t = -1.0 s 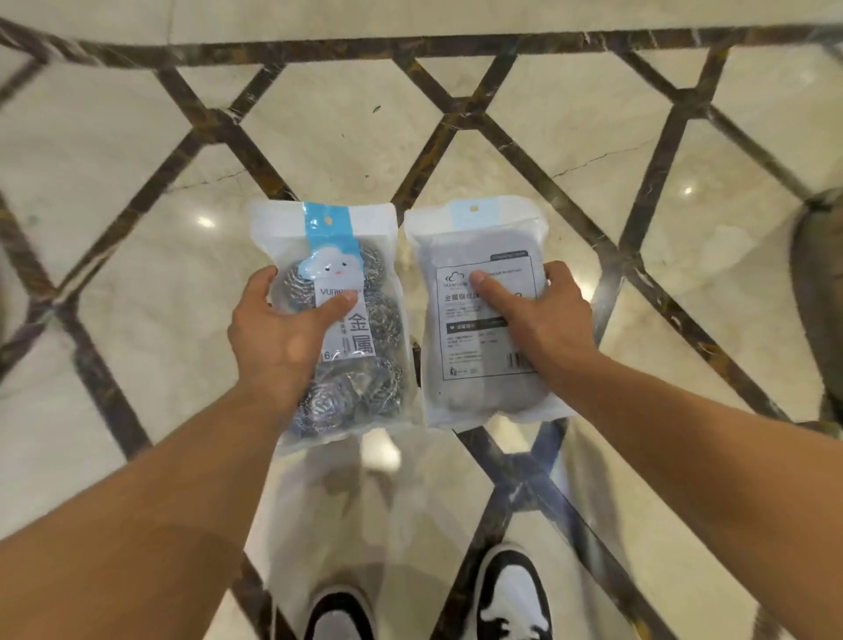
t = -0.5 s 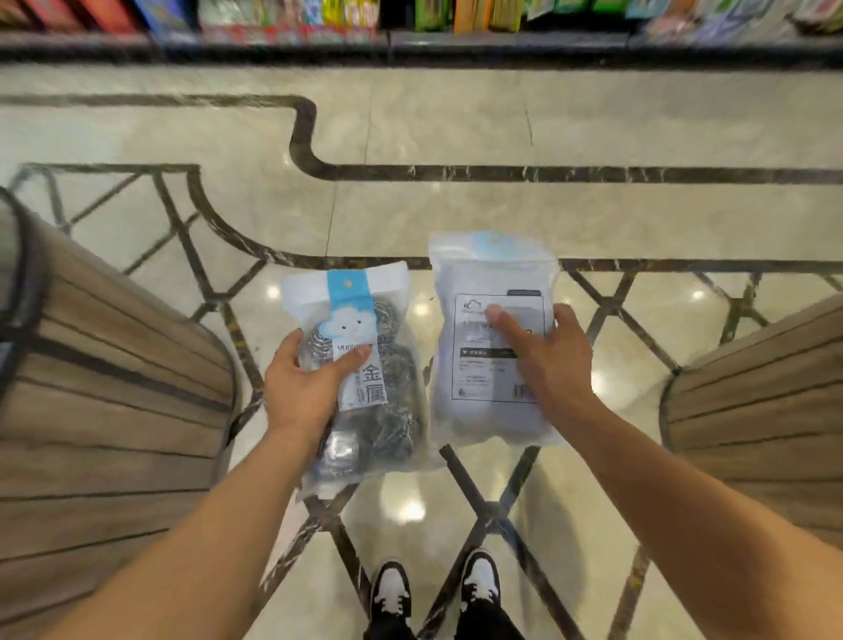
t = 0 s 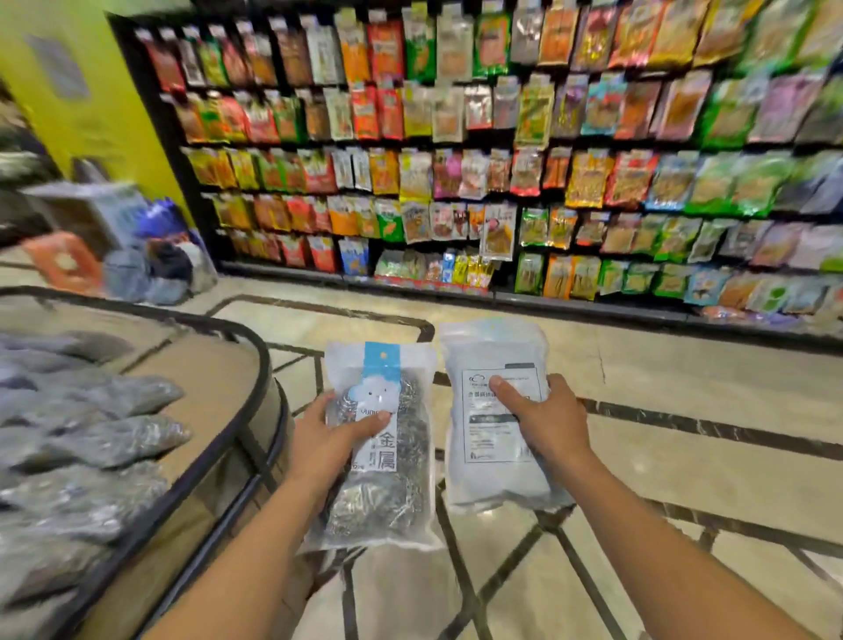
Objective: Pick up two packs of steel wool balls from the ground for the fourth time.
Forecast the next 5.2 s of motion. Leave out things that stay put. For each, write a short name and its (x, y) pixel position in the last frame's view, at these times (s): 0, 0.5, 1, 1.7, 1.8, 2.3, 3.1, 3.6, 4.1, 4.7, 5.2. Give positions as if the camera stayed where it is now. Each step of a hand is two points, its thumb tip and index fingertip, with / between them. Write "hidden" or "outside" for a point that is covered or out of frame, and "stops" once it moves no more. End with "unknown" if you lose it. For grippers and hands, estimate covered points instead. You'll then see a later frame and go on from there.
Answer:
clear pack of steel wool balls with blue cloud label: (377, 446) (83, 578) hidden hidden hidden hidden hidden hidden hidden hidden hidden
white pack of steel wool balls with black printed label: (501, 414) (306, 433) outside hidden hidden hidden hidden hidden hidden hidden hidden
left hand: (388, 416)/(341, 388) (93, 519)/outside unknown
right hand: (494, 378)/(520, 387) (273, 389)/(311, 378) unknown

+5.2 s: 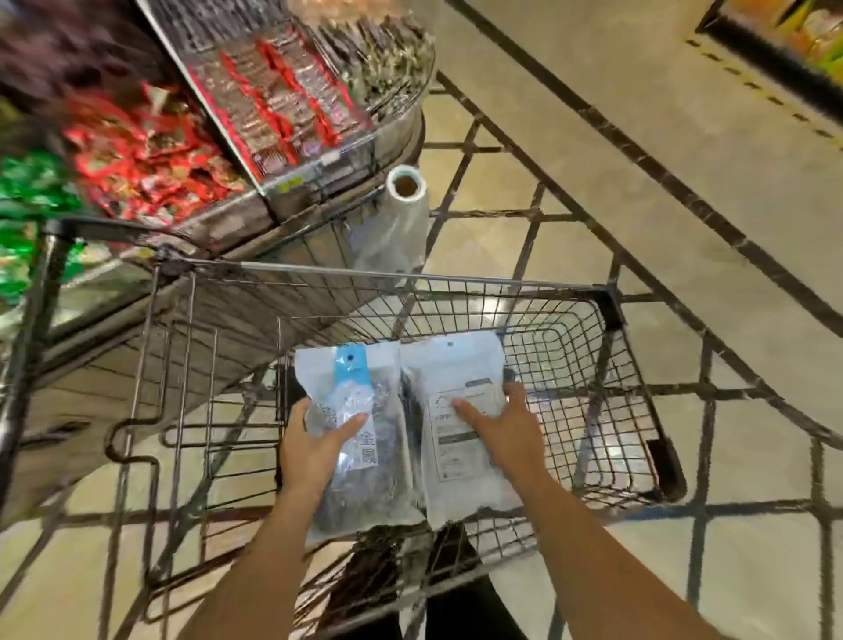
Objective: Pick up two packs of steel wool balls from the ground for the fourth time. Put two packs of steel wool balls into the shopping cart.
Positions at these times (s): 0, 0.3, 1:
white pack of steel wool balls with black printed label: (461, 428) (453, 415) (447, 414)
right hand: (452, 400)/(492, 390) (440, 390)/(477, 387) (436, 392)/(485, 390)

